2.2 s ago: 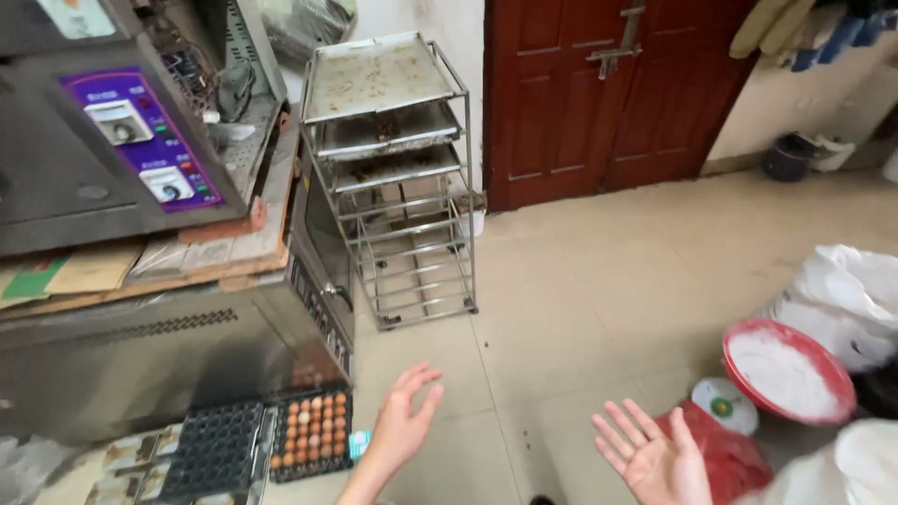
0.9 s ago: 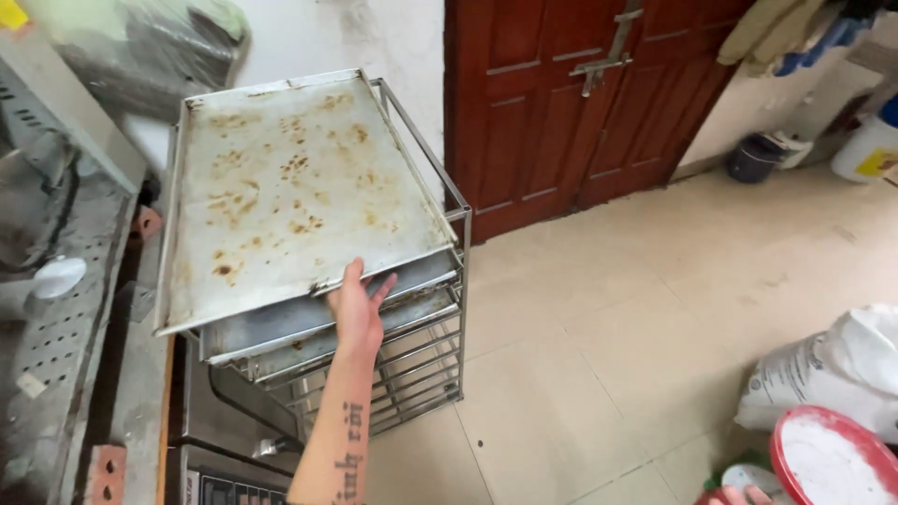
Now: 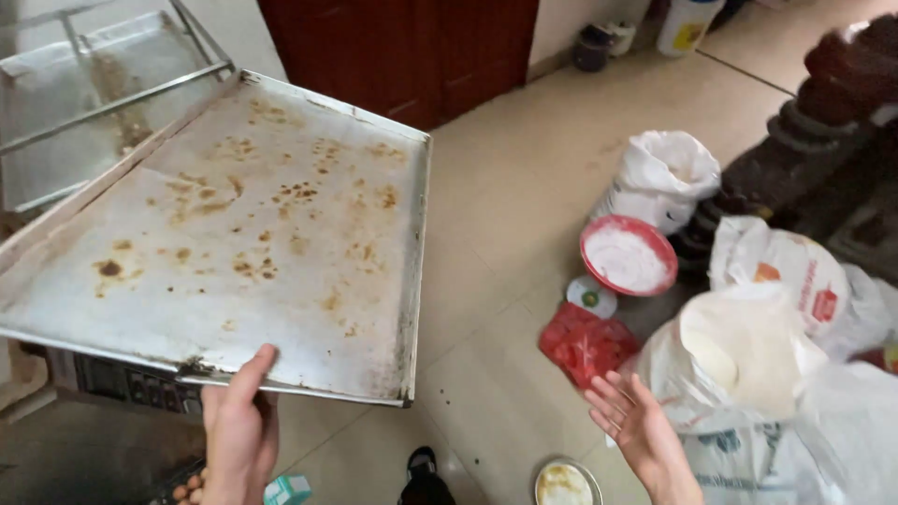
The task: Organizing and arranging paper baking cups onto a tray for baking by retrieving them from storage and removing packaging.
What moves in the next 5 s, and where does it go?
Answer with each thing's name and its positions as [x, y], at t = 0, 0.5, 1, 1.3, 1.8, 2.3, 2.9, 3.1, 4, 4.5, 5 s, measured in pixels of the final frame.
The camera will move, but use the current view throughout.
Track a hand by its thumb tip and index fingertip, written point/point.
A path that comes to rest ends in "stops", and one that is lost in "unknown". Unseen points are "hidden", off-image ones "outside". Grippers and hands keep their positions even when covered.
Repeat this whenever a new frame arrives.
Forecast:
stained metal baking tray: [250, 236] [474, 400] [478, 371] [484, 359] [461, 359] [482, 371] [583, 503] [583, 503] hidden hidden hidden
left hand: [261, 358]/[263, 351] [400, 424]/[409, 426] [452, 396]/[448, 398] [451, 380]/[451, 384] [418, 385]/[415, 391] [422, 381]/[408, 378] outside outside outside outside outside
right hand: [635, 379]/[608, 378] outside/[684, 498] outside outside outside outside outside outside unknown

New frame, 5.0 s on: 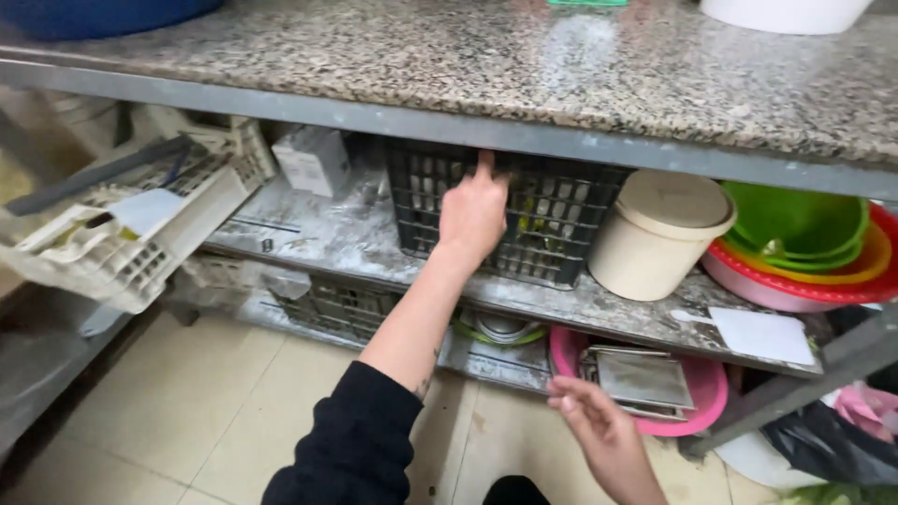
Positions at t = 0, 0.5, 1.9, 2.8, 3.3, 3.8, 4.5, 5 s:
black plastic crate: [502, 213] [505, 203] [467, 282] [448, 290] [489, 280] [491, 287] [477, 293] [464, 260]
sleeve of blue cartoon paper cups: hidden hidden [642, 190] [642, 190] [642, 190] [642, 190] [642, 190] [618, 167]
sleeve of green-striped paper cups: hidden hidden [445, 174] [445, 174] [445, 174] [443, 149] [384, 143] [395, 214]
left hand: [493, 206]/[502, 185] [505, 191]/[500, 181] [446, 364]/[447, 351] [450, 293]/[425, 279] [461, 232]/[461, 215] [376, 50]/[389, 91] [157, 32]/[215, 41] [606, 268]/[554, 293]
right hand: [566, 407]/[556, 384] [566, 406]/[552, 388] [570, 376]/[580, 355] [554, 234]/[566, 268] [615, 233]/[632, 227] [609, 244]/[652, 205] [510, 300]/[538, 281] [506, 341]/[505, 307]

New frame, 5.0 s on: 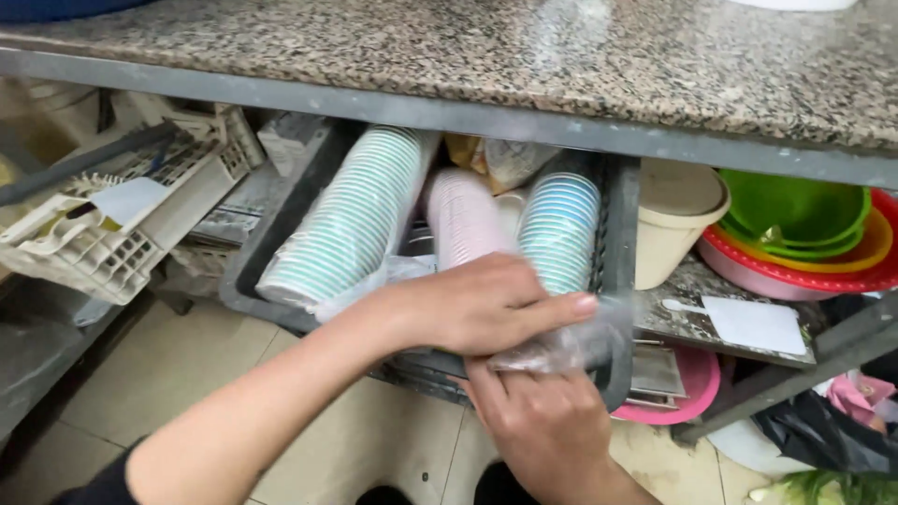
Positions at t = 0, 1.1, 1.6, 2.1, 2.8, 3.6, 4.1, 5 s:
black plastic crate: [435, 288] [486, 315] [471, 308] [463, 328] [450, 371] stops
sleeve of blue cartoon paper cups: [558, 236] [560, 182] hidden hidden [370, 194] [485, 179] [796, 80] [861, 48]
long sleeve of pink paper cups: [466, 222] [466, 222] [466, 222] [466, 222] [466, 222] [466, 222] [466, 222] [496, 258]
left hand: [575, 309]/[524, 328] [470, 136]/[457, 148] unknown
right hand: [477, 372]/[476, 338] [487, 409]/[505, 386] [472, 394]/[493, 369] [474, 344]/[489, 328] [521, 375]/[536, 360] [645, 292]/[773, 199] [694, 290]/outside [786, 93]/outside

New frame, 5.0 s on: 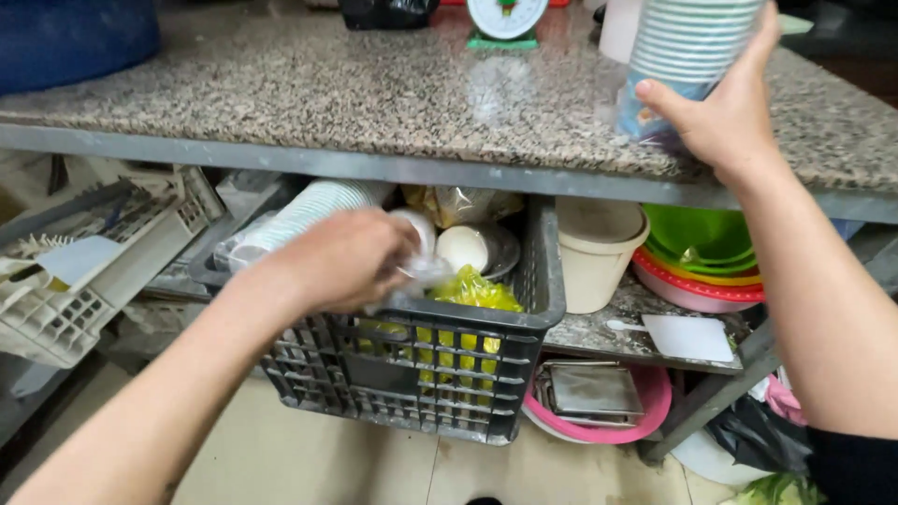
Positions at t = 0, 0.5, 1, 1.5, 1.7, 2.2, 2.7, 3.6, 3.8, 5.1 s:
black plastic crate: [393, 344] [393, 344] [422, 333] [405, 326] [400, 323] [391, 326] [387, 326] [394, 307] [394, 307] [359, 285]
sleeve of blue cartoon paper cups: [690, 49] [605, 66] stops
sleeve of green-striped paper cups: [302, 217] [302, 217] [302, 217] [302, 217] [302, 217] [302, 217] [302, 217] [344, 224] [331, 190] [242, 215]
long sleeve of pink paper cups: [411, 236] [467, 235] [365, 255] [365, 255] [365, 255] [365, 255] [365, 255] [408, 210] [419, 189] [247, 145]
short sleeve of red paper cups: [466, 250] [468, 241] [471, 233] [473, 226] [454, 217] [387, 190] [464, 213] [438, 194] stops
left hand: [407, 279]/[400, 272] [466, 265]/[465, 248] [492, 255]/[498, 247] [450, 213]/[459, 216] [411, 194]/[432, 201] [312, 155]/[338, 155] [455, 228]/[487, 176] [351, 128]/[363, 134] [266, 82]/[284, 74] outside/[25, 57]
right hand: [652, 90]/outside [607, 261]/[593, 245] [509, 379]/[523, 329] [501, 369]/[514, 313] [498, 359]/[511, 304] [501, 346]/[510, 296] [504, 342]/[510, 295] [434, 248]/[441, 246] [497, 115]/[477, 125] [444, 278]/[471, 264]

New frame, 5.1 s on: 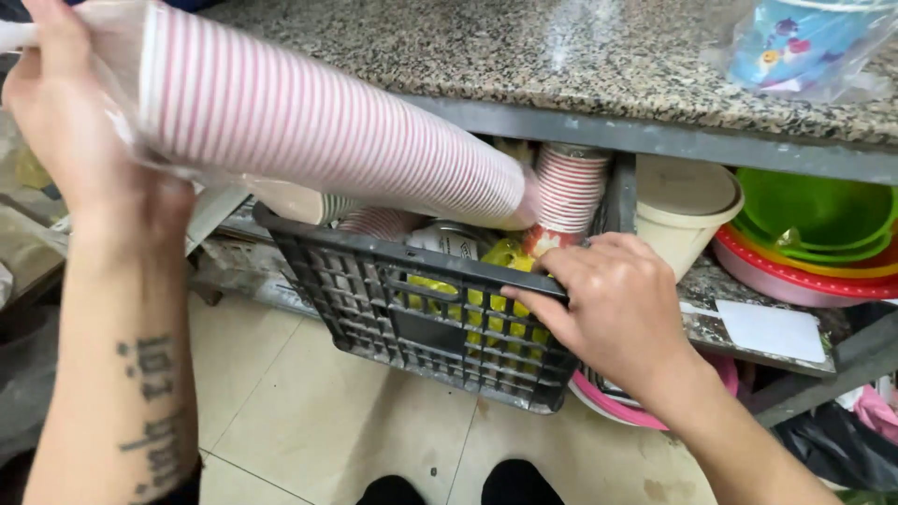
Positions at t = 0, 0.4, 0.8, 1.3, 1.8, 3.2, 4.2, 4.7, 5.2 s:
black plastic crate: [442, 295] [438, 312] [440, 301] [447, 327] [482, 325] stops
sleeve of green-striped paper cups: [316, 203] [316, 198] [316, 212] [319, 248] [264, 180] hidden [354, 197] [291, 162] [347, 166]
long sleeve of pink paper cups: [323, 126] [338, 121] [347, 135] [369, 166] [449, 185] [436, 178] [431, 180] [476, 168] [490, 176]
short sleeve of red paper cups: [568, 196] [568, 196] [568, 196] [568, 196] [568, 196] [567, 259] [544, 243] [543, 239] [543, 235]
left hand: [42, 14]/[111, 20] [61, 32]/[104, 7] unknown
right hand: [520, 287]/[552, 274] [520, 300]/[557, 305] [522, 294]/[554, 295] [516, 260]/[522, 237] [474, 202]/[457, 194] [517, 251]/[507, 226] [534, 185]/[535, 191] [551, 199]/[534, 156] [517, 195]/[539, 184]

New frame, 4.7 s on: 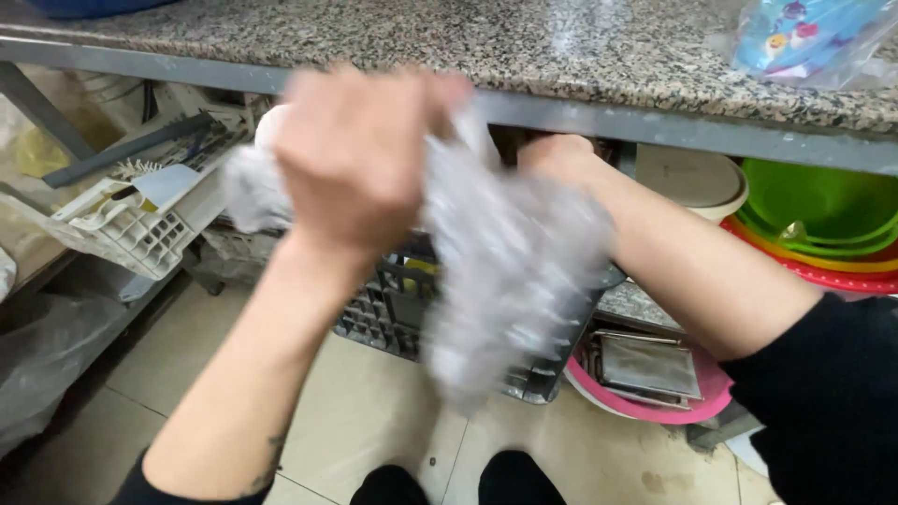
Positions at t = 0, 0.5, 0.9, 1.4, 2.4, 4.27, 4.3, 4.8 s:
black plastic crate: [407, 295] [407, 295] [407, 295] [464, 300] [484, 345] [418, 236] [418, 235] [421, 217]
sleeve of green-striped paper cups: [274, 133] [387, 107] stops
long sleeve of pink paper cups: [470, 140] [491, 154] [459, 155] stops
short sleeve of red paper cups: [542, 216] [542, 213] [548, 228] [580, 205] [580, 205] outside outside outside
left hand: [459, 68]/[423, 121] [525, 45]/[530, 30] [442, 174]/[482, 110] [397, 125]/[438, 98] [542, 290]/[509, 296] outside outside outside
right hand: [548, 172]/[530, 128] [514, 173]/[537, 161] [503, 184]/[530, 189] [577, 253]/[550, 254] [580, 345]/[621, 307] [535, 259]/[612, 167] [536, 253]/[611, 163] [697, 51]/outside

